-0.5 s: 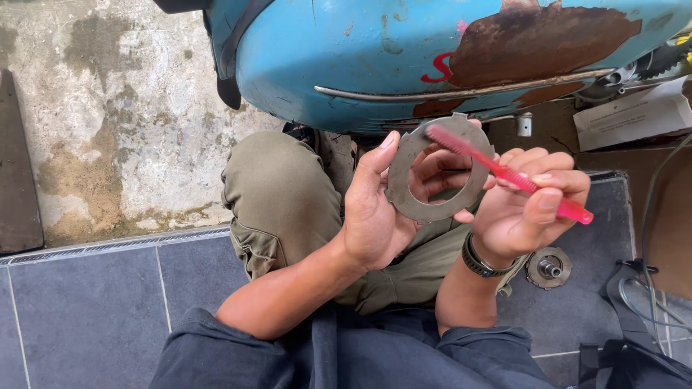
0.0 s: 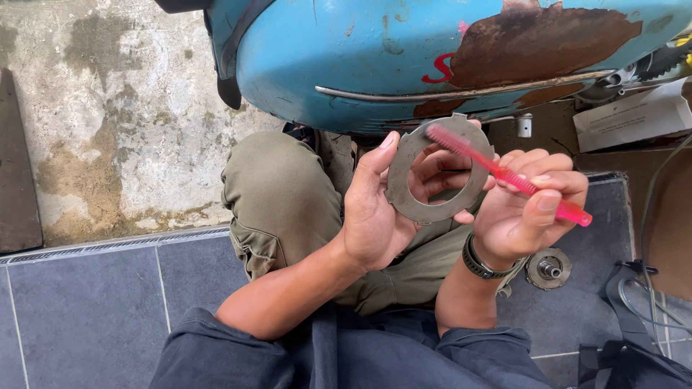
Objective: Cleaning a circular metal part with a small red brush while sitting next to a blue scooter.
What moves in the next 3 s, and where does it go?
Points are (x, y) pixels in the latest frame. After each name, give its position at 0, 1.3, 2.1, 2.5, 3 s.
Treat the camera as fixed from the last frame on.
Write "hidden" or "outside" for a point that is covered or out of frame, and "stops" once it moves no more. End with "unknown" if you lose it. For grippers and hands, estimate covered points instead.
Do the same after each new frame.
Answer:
red toothbrush: (509, 175) (515, 170) (500, 181) (496, 182) (515, 173)

